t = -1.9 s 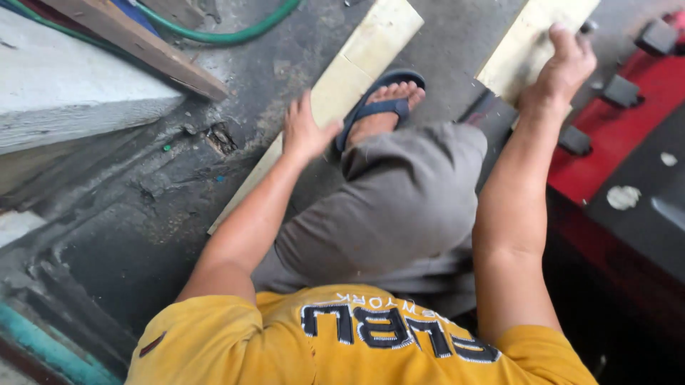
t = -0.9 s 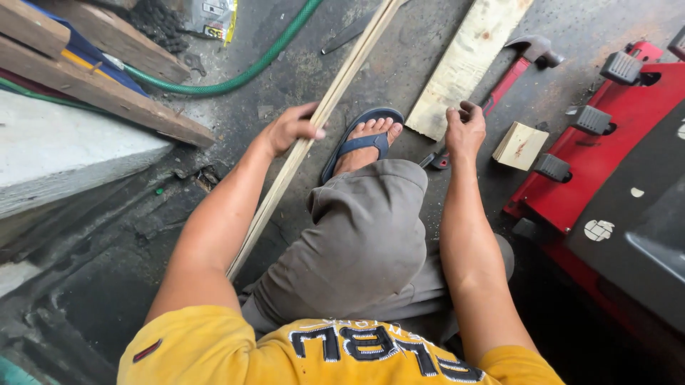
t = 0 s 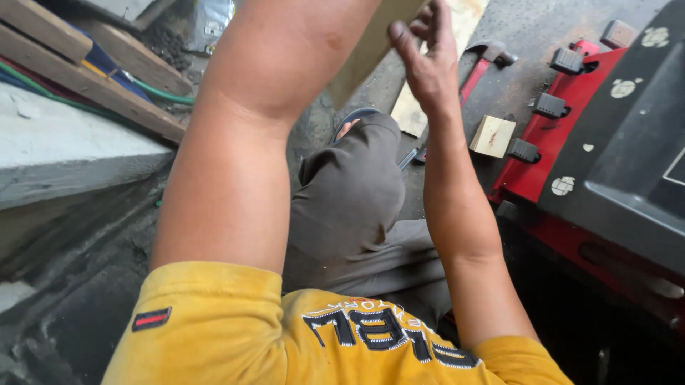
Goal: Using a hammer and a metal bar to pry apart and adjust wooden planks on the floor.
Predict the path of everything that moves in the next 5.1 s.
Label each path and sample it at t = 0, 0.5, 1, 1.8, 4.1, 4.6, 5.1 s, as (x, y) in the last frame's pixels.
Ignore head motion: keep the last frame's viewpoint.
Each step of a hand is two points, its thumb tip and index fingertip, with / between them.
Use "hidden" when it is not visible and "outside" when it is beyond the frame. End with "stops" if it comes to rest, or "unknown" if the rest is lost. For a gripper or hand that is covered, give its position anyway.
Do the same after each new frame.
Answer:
long pale wooden plank: (372, 45) (457, 53) (93, 51) (379, 65) hidden (343, 33) (348, 45)
metal pry bar: (407, 160) (407, 160) (407, 160) (386, 180) (427, 33) (406, 24) (379, 61)
right hand: (401, 25)/(419, 0) (499, 21)/outside (453, 80)/(455, 85) (393, 171)/(399, 178) (457, 18)/(441, 47) (408, 69)/(404, 78) (384, 93)/(385, 99)

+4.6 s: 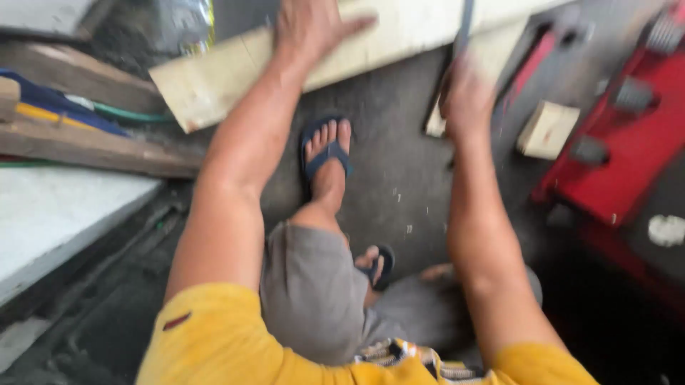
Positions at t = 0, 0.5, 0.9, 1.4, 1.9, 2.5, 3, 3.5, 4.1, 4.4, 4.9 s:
long pale wooden plank: (369, 37) (376, 53) (374, 53) (362, 67) (367, 77) (417, 98) (369, 94) (381, 82) (383, 78) (382, 74) (385, 80)
metal pry bar: (463, 32) (415, 70) (458, 49) (610, 141) (516, 53) (598, 60) (538, 54) (555, 25) outside outside outside
left hand: (371, 39)/(328, 30) (366, 36)/(324, 20) (347, 62)/(303, 75) (345, 60)/(300, 79) (345, 68)/(301, 79) (363, 116)/(325, 129) (319, 130)/(294, 147) (324, 122)/(296, 141) stops
right hand: (456, 84)/(449, 93) (416, 104)/(416, 109) (453, 89)/(437, 97) (546, 131)/(517, 116) (495, 81)/(468, 104) (547, 112)/(508, 133) (518, 90)/(494, 104) unknown

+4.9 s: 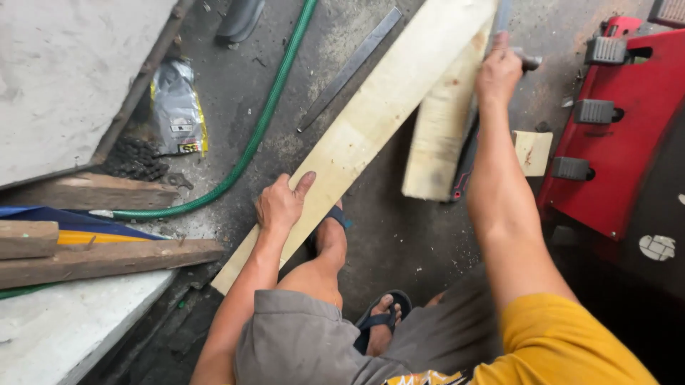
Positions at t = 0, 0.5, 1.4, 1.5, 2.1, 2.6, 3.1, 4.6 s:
long pale wooden plank: (362, 128) (359, 131) (358, 132) (354, 132) (309, 155) (306, 174) (305, 159) (316, 169)
metal pry bar: (502, 17) (514, 19) (570, 25) (507, 26) (524, 130) (453, 171) stops
red and black claw hammer: (467, 160) (467, 160) (467, 160) (467, 160) (467, 160) (433, 181) (253, 347) (348, 130)
left hand: (309, 179)/(288, 196) (307, 177)/(287, 195) (307, 175)/(285, 194) (308, 173)/(285, 186) (292, 175)/(321, 194) (298, 181)/(301, 178) (304, 174)/(292, 164) (318, 175)/(305, 182)
right hand: (504, 30)/(493, 55) (514, 25)/(502, 53) (548, 22)/(527, 40) (513, 33)/(506, 63) (499, 147)/(508, 154) (479, 155)/(495, 149) (438, 182)/(442, 157) (501, 60)/(526, 43)

